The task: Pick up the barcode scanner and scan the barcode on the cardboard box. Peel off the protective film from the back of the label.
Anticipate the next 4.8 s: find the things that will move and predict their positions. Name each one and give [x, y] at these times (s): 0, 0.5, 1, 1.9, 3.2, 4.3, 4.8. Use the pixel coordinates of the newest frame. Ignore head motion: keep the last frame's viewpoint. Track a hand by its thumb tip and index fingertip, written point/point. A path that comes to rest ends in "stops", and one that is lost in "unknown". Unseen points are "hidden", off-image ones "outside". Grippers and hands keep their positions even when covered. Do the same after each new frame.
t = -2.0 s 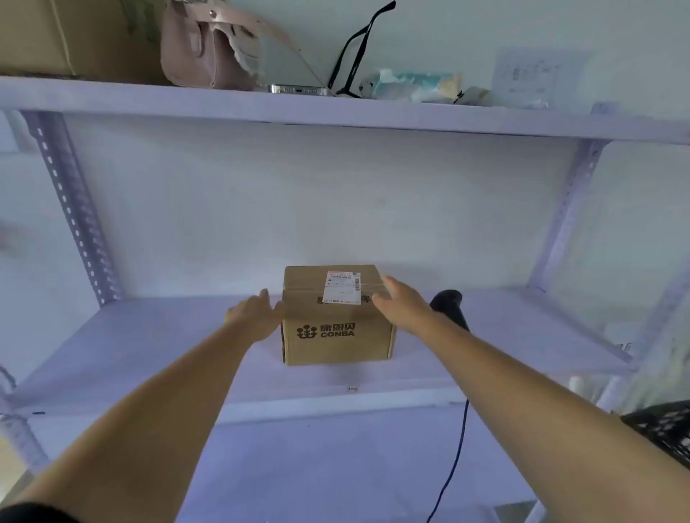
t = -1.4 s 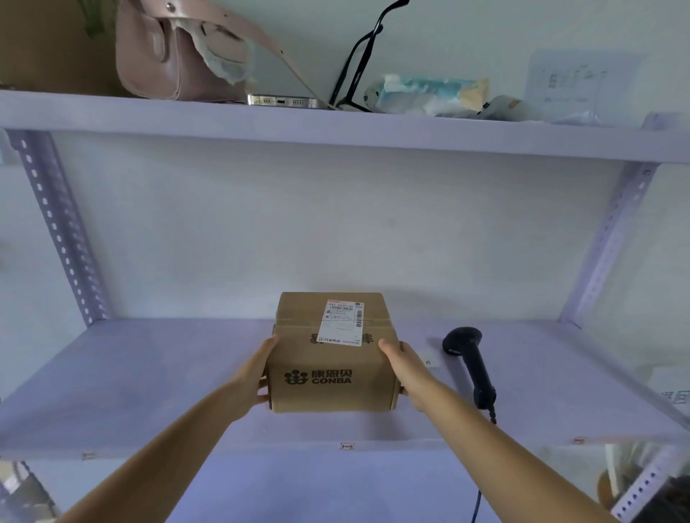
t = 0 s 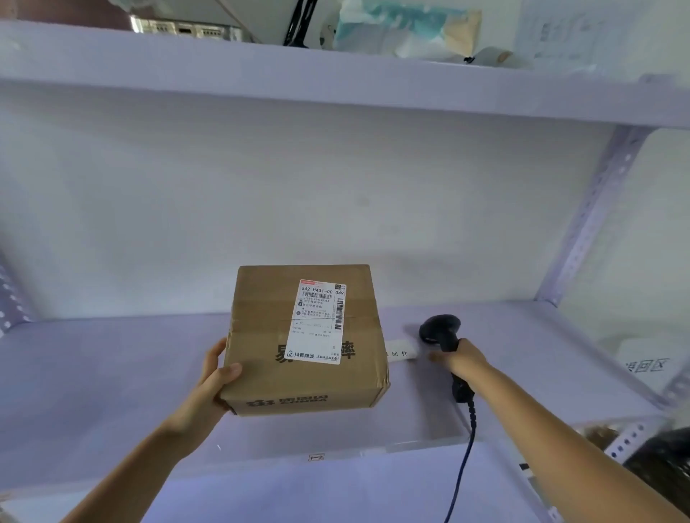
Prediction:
black barcode scanner: [452, 354] [451, 335] [394, 288] [366, 298] [424, 311] [436, 339] [412, 325]
right hand: [428, 357]/[445, 356] [445, 347]/[445, 341] [413, 312]/[407, 308] [412, 318]/[402, 316] [433, 317]/[437, 324] [441, 347]/[457, 347] [410, 326]/[404, 321]

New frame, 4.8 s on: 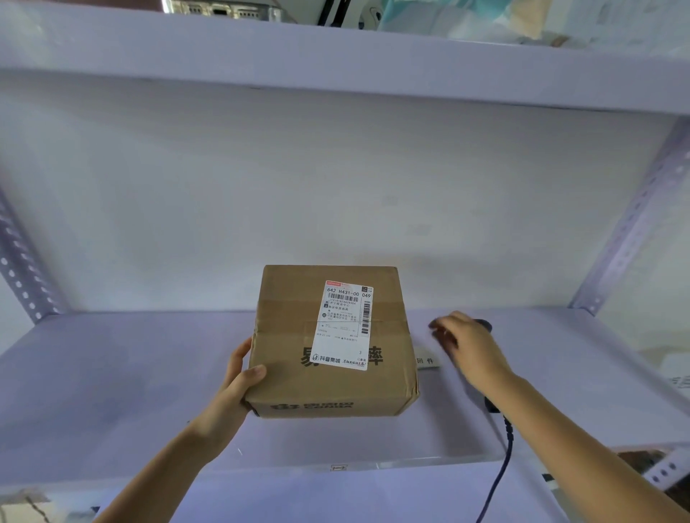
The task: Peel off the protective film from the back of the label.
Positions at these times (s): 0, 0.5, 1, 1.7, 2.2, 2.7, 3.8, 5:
brown cardboard box: [332, 341] [331, 341] [332, 340] [330, 357] stops
white return label sticker: [426, 358] [421, 357] [422, 357] [425, 309] [346, 333] [325, 337] [348, 329] [341, 336]
left hand: [264, 369]/[267, 336] [265, 368]/[265, 337] [265, 369]/[266, 337] [265, 356]/[275, 344] [269, 355]/[257, 335] [309, 341]/[312, 367] [317, 343]/[324, 349] [318, 338]/[322, 346]
right hand: [438, 333]/[432, 327] [435, 338]/[413, 375] [432, 359]/[424, 361] [449, 323]/[443, 317] [378, 327]/[367, 325] [353, 329]/[341, 322] [329, 335]/[323, 336] [322, 336]/[322, 330]

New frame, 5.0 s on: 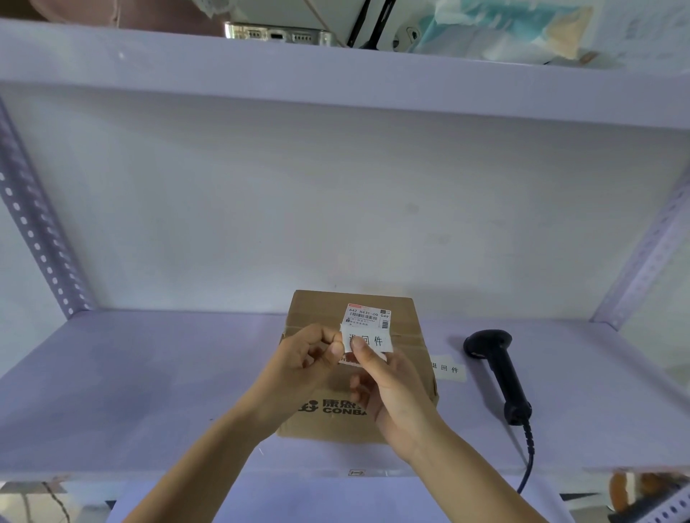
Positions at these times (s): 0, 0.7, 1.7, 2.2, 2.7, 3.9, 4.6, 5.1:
white return label sticker: [367, 341] [344, 341] [337, 339] [344, 327] [348, 327] [348, 326] [347, 350] [348, 343]
right hand: [348, 340]/[345, 334] [347, 354]/[345, 352] [347, 353]/[339, 349] [356, 350]/[343, 331] [354, 351]/[345, 334] [362, 356]/[343, 331] [352, 351]/[344, 347] [357, 342]/[351, 346]

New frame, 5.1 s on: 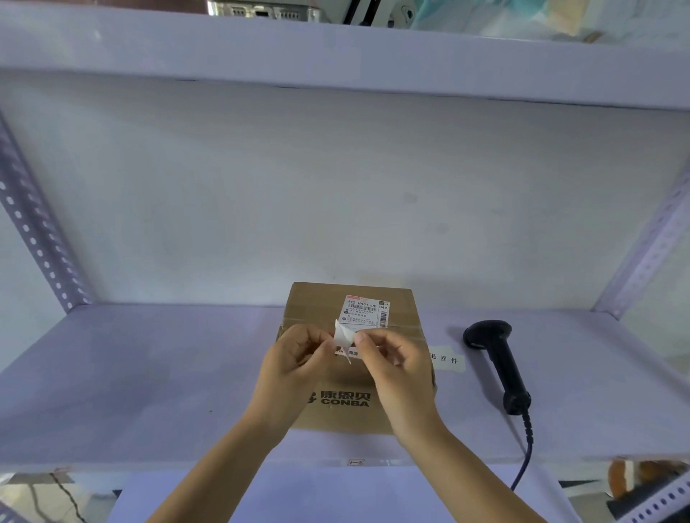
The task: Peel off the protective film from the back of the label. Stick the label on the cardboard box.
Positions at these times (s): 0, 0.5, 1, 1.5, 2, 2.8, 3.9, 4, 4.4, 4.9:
white return label sticker: [345, 334] [359, 313] [353, 325] [359, 312] [354, 295] [355, 290] stops
translucent label backing film: [337, 343] [263, 320] [202, 382] [212, 378] stops
left hand: [336, 343]/[336, 353] [245, 330]/[255, 338] [187, 387]/[184, 398] [342, 322]/[360, 329] [343, 303]/[352, 317] [331, 294]/[334, 307] [332, 290]/[325, 302] [331, 290]/[325, 301] [330, 290]/[326, 299] [333, 289]/[321, 295]
right hand: [354, 333]/[347, 337] [386, 307]/[380, 322] [381, 319]/[374, 322] [383, 310]/[373, 314] [356, 324]/[348, 306] [384, 282]/[377, 301] [370, 282]/[372, 296] [371, 283]/[371, 297] [372, 283]/[373, 293] [372, 283]/[377, 290]

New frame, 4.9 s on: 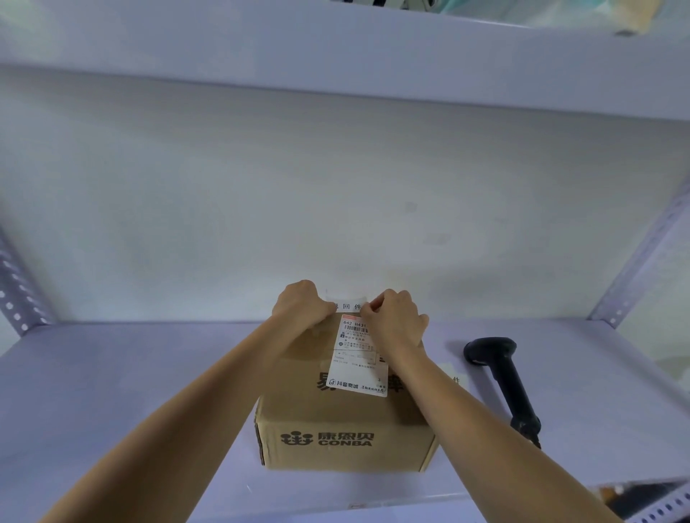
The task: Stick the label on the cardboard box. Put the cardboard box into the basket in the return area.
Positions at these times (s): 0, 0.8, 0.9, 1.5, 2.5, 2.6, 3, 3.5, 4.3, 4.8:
brown cardboard box: [347, 387] [347, 387] [347, 387] [349, 391] [394, 361] [432, 374] outside outside hidden outside
white return label sticker: [347, 306] [340, 308] outside stops
left hand: [327, 307]/[315, 314] [333, 314]/[320, 299] [315, 311]/[299, 289] [302, 413]/[284, 350] [343, 460]/[304, 320] [379, 472]/[344, 326] outside/[583, 397] outside unknown
right hand: [370, 300]/[375, 306] [355, 312]/[356, 301] [371, 307]/[369, 286] [395, 410]/[415, 340] [427, 468]/[495, 337] [465, 487]/[546, 360] outside unknown

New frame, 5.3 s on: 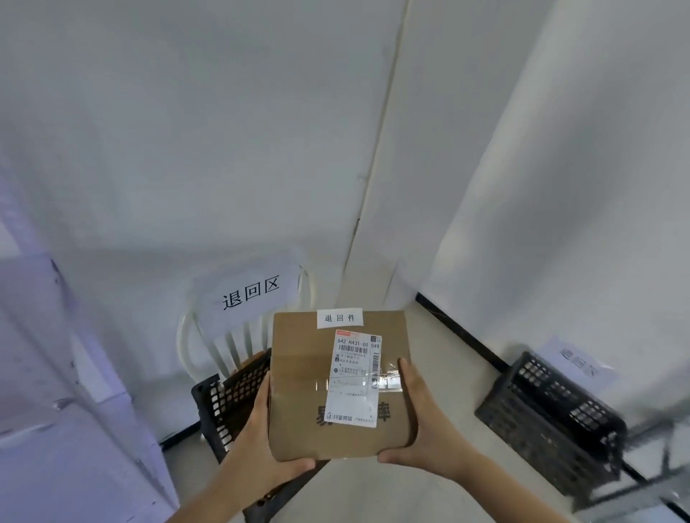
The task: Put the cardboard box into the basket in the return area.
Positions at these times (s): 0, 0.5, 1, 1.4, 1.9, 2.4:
brown cardboard box: [340, 384] [333, 374] [313, 385] [305, 394] [295, 399] [297, 398]
left hand: [320, 466]/[264, 367] [339, 432]/[275, 391] [322, 428]/[267, 401] [310, 433]/[257, 413] [305, 436]/[251, 420] [299, 423]/[254, 418]
right hand: [373, 455]/[407, 354] [374, 410]/[365, 332] [346, 411]/[337, 348] [336, 418]/[328, 358] [326, 417]/[313, 362] [326, 409]/[319, 373]

